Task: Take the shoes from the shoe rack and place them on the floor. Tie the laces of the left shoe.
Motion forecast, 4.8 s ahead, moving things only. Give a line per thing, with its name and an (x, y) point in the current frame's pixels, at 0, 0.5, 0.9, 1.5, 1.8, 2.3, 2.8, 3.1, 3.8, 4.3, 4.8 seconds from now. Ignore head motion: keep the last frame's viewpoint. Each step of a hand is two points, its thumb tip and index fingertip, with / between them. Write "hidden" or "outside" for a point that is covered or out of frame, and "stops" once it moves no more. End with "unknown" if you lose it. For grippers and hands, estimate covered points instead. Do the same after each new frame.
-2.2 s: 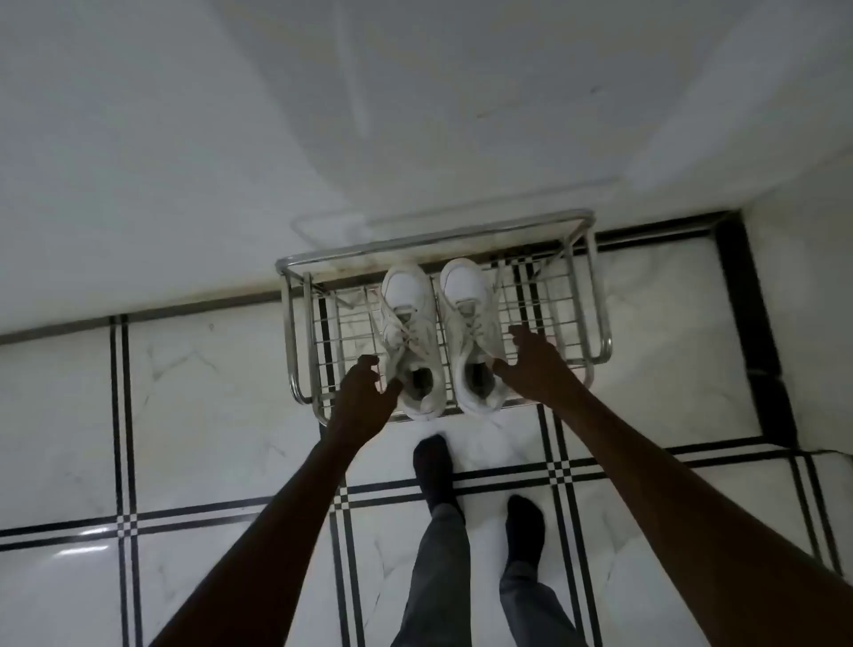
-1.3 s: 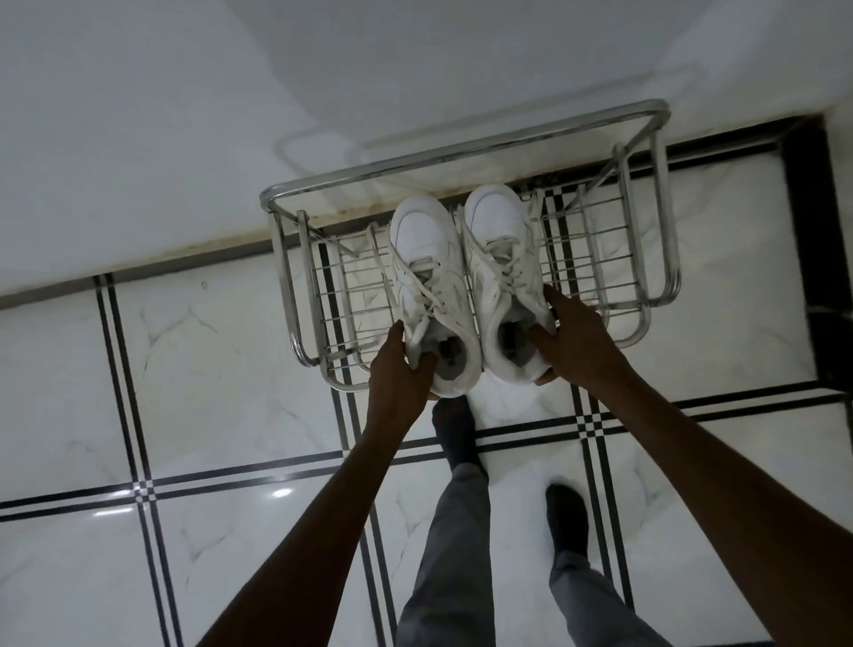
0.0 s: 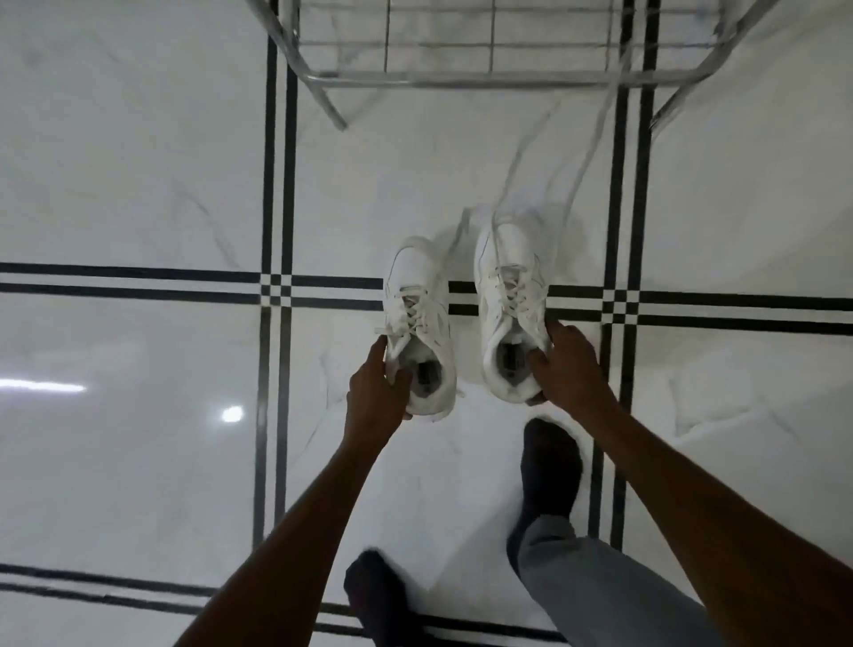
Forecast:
white sneaker: (418, 326) (418, 333) (420, 332) (409, 324) (410, 329) (410, 327) (404, 328) (398, 330) (396, 345) stops
white sneaker: (512, 308) (502, 318) (499, 341) stops
left hand: (401, 368)/(393, 337) (424, 363)/(396, 334) (412, 349)/(404, 341) (393, 310)/(385, 317) (386, 312)/(383, 319) (384, 311)/(380, 312) (371, 287)/(382, 293) (378, 306)/(394, 309) (342, 287)/(364, 275) (346, 271)/(363, 255) (364, 284)/(394, 301)
right hand: (529, 349)/(534, 326) (506, 349)/(539, 311) (419, 332)/(431, 322) (419, 300)/(420, 299) (418, 299)/(425, 297) (420, 295)/(428, 299) (412, 272)/(412, 272) (408, 275)/(409, 279) (398, 290)/(401, 292) (376, 334)/(369, 349) (392, 328)/(391, 331)

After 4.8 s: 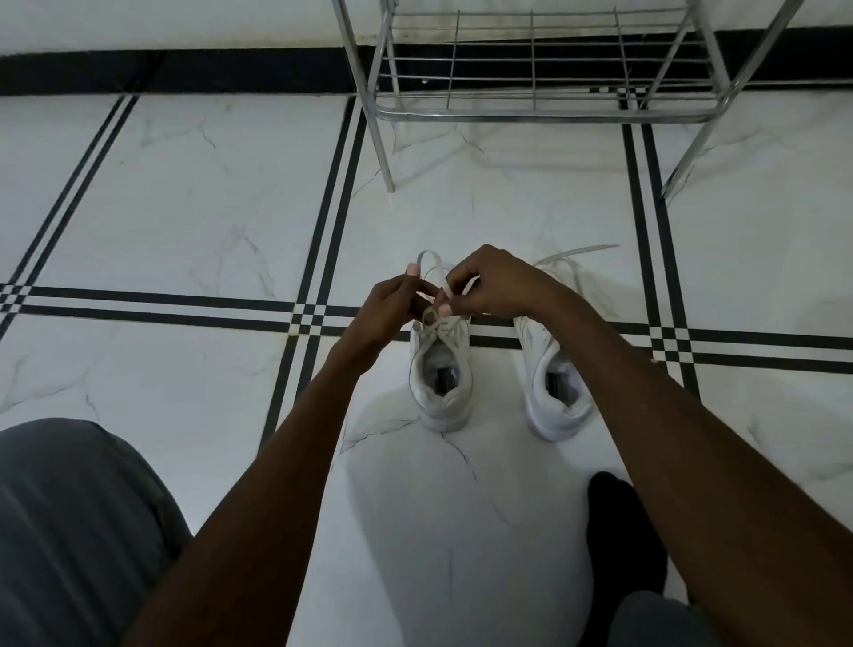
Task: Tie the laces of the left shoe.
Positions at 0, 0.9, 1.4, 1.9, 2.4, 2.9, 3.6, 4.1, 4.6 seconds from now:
left hand: (417, 264)/(441, 296) (354, 268)/(362, 293) (392, 329)/(387, 320) (394, 348)/(409, 338) (394, 351)/(407, 337) (391, 345)/(415, 328) (378, 354)/(397, 350) (393, 315)/(404, 332) (409, 302)/(425, 300)
right hand: (442, 312)/(441, 311) (465, 284)/(470, 301) (483, 311)/(487, 278) (470, 337)/(466, 339) (467, 339)/(477, 342) (469, 335)/(460, 333) (468, 332)/(474, 329) (464, 302)/(463, 322) (459, 302)/(447, 285)

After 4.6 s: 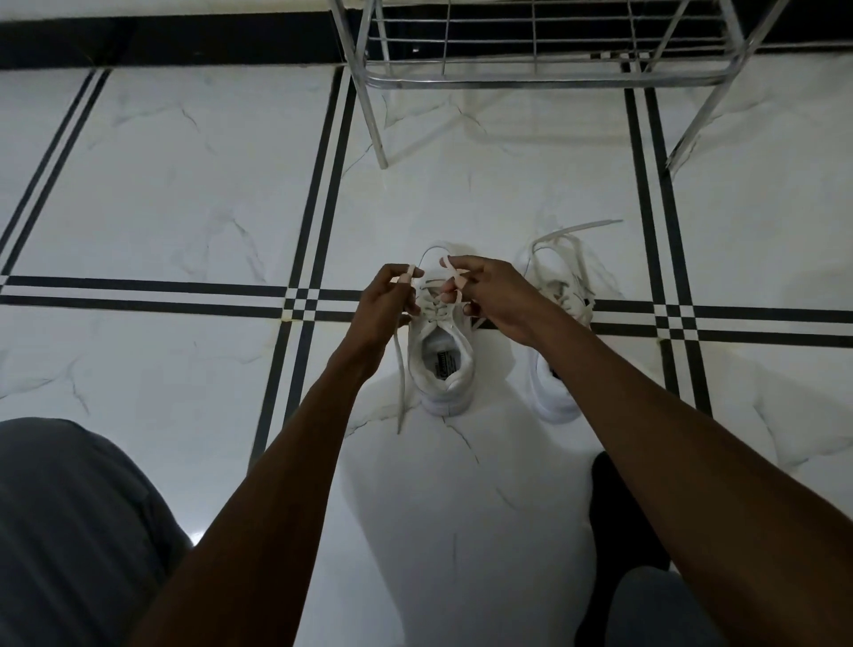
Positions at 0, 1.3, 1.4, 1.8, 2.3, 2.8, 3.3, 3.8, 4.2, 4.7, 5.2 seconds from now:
left hand: (407, 283)/(423, 281) (425, 299)/(417, 295) (419, 304)/(414, 294) (421, 287)/(423, 286) (431, 293)/(437, 281) (396, 307)/(398, 306) (388, 295)/(394, 297) (396, 290)/(401, 294) (402, 283)/(405, 288) (389, 306)/(387, 311) (378, 296)/(384, 302)
right hand: (458, 282)/(445, 265) (438, 279)/(437, 276) (429, 290)/(427, 283) (448, 299)/(449, 293) (438, 290)/(450, 286) (491, 307)/(494, 309) (479, 310)/(484, 311) (480, 311)/(487, 307) (487, 304)/(484, 304) (495, 298)/(498, 302) (494, 301)/(495, 299)

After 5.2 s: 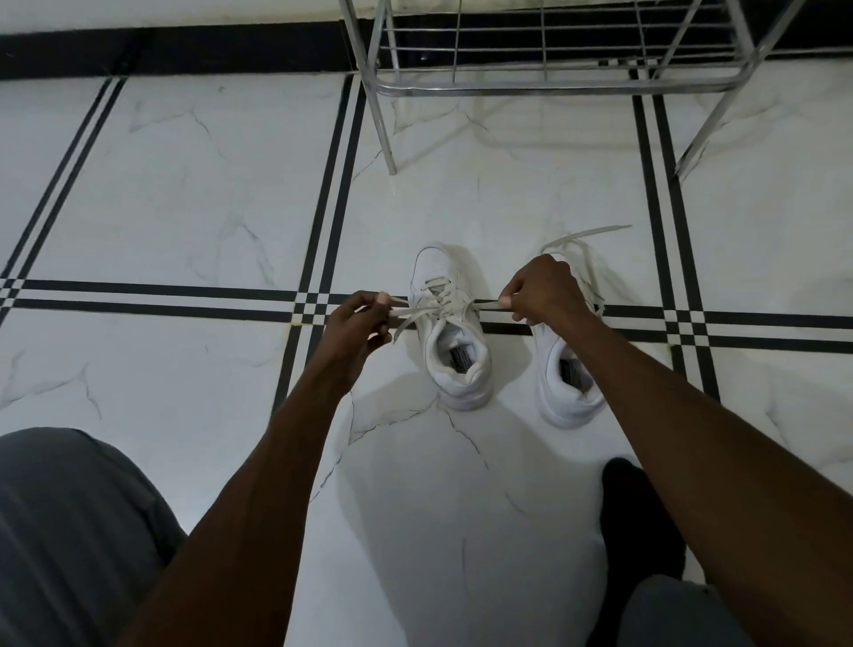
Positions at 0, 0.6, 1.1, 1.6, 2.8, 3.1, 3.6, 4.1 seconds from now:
white sneaker: (449, 327) (447, 326) (448, 331) (448, 331) (447, 331) (448, 331) (447, 331) (406, 323)
left hand: (388, 301)/(394, 307) (389, 307)/(388, 312) (386, 297)/(388, 300) (374, 331)/(379, 327) (410, 327)/(417, 320) (391, 336)/(398, 336) (413, 312)/(423, 327) (370, 276)/(381, 299)
right hand: (503, 306)/(504, 304) (503, 308)/(505, 308) (510, 319)/(510, 317) (504, 313)/(511, 301) (487, 319)/(483, 316) (499, 311)/(486, 305) (464, 323)/(470, 314) (439, 305)/(452, 289)

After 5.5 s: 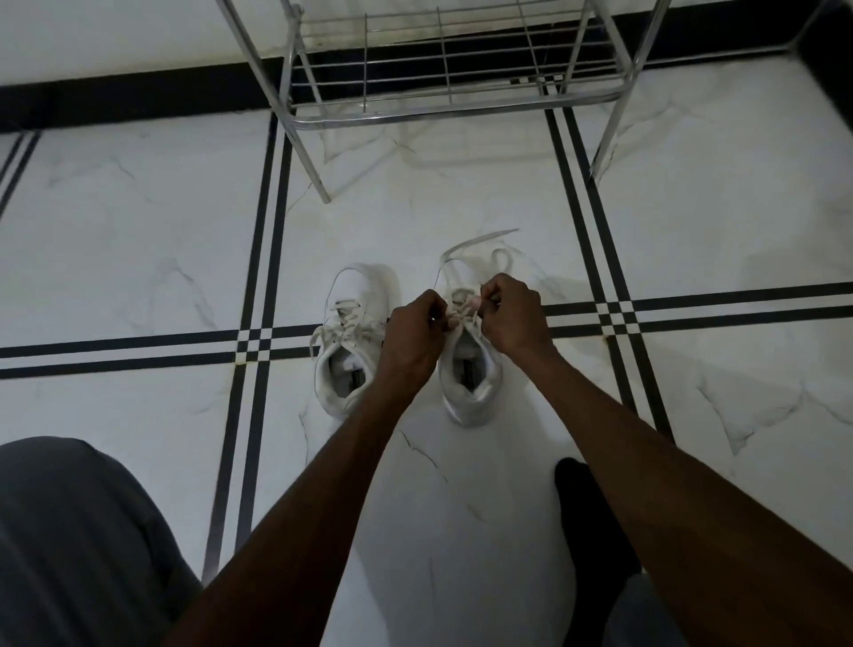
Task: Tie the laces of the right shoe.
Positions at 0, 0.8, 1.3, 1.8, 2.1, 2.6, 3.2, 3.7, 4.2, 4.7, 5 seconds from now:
left hand: (440, 320)/(442, 322) (435, 259)/(445, 271) (449, 269)/(467, 293) (439, 286)/(440, 274) (391, 265)/(402, 292) (369, 307)/(366, 301) (439, 321)/(440, 324) (405, 342)/(420, 330) (431, 324)/(440, 324) (407, 356)/(425, 333) (404, 353)/(422, 342)
right hand: (483, 302)/(485, 298) (459, 290)/(451, 288) (456, 293)/(467, 299) (470, 280)/(477, 272) (474, 269)/(480, 276) (516, 300)/(528, 323) (486, 322)/(488, 325) (501, 331)/(497, 333) (489, 329)/(492, 327) (496, 329)/(492, 327) (494, 331)/(501, 325)

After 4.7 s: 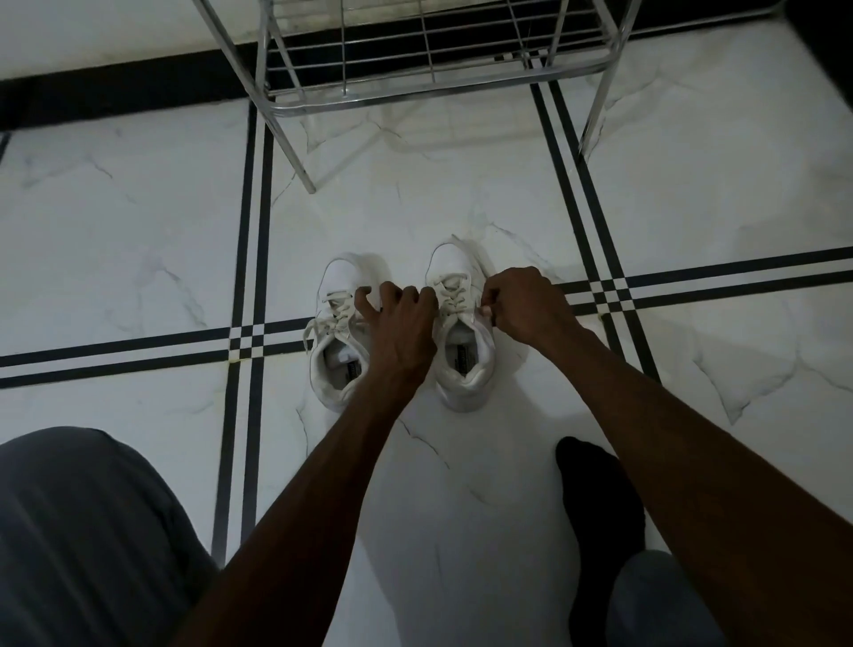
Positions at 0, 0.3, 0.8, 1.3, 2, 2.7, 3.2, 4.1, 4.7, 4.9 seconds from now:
left hand: (402, 344)/(420, 320) (399, 341)/(417, 329) (407, 330)/(417, 329) (414, 262)/(427, 289) (430, 273)/(446, 255) (435, 293)/(424, 248) (435, 290)/(418, 259) (443, 276)/(452, 270) (395, 316)/(405, 311) (392, 318)/(400, 315)
right hand: (490, 313)/(486, 311) (489, 315)/(495, 308) (489, 313)/(496, 311) (498, 239)/(488, 264) (468, 270)/(474, 262) (444, 276)/(444, 284) (455, 283)/(450, 276) (459, 277)/(467, 272) (518, 301)/(527, 303) (523, 301)/(532, 308)

